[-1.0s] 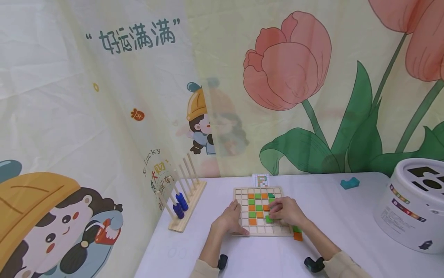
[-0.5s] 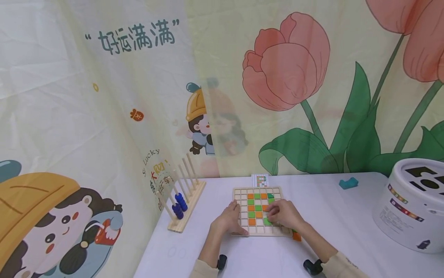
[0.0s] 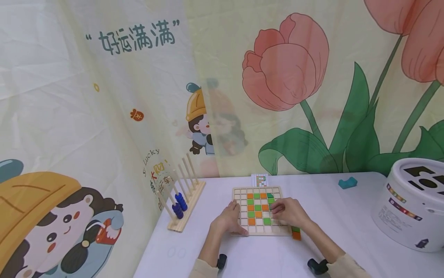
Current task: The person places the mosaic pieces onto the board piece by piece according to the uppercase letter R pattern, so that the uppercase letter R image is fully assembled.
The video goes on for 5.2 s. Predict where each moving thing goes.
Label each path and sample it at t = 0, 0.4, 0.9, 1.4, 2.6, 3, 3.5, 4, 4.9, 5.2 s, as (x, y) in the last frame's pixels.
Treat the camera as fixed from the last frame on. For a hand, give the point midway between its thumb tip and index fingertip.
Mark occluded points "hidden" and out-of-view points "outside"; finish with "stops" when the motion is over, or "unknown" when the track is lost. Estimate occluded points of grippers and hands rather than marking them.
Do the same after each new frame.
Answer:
light green square tile: (296, 229) (296, 229) (296, 229) (295, 228) (286, 221) (278, 220) (269, 221) (260, 222) (252, 229) (252, 229)
right hand: (271, 214) (283, 215) (294, 225) (294, 226) (285, 216) (276, 215) (268, 214) (258, 217) (249, 225) (254, 223)

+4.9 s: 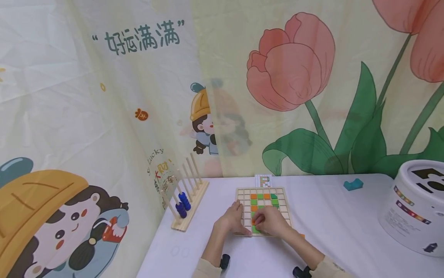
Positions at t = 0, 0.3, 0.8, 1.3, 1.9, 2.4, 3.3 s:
orange square tile: (302, 236) (302, 236) (302, 236) (302, 236) (300, 233) (284, 225) (280, 230)
right hand: (253, 226) (257, 224) (276, 218) (296, 233) (297, 229) (281, 220) (278, 226)

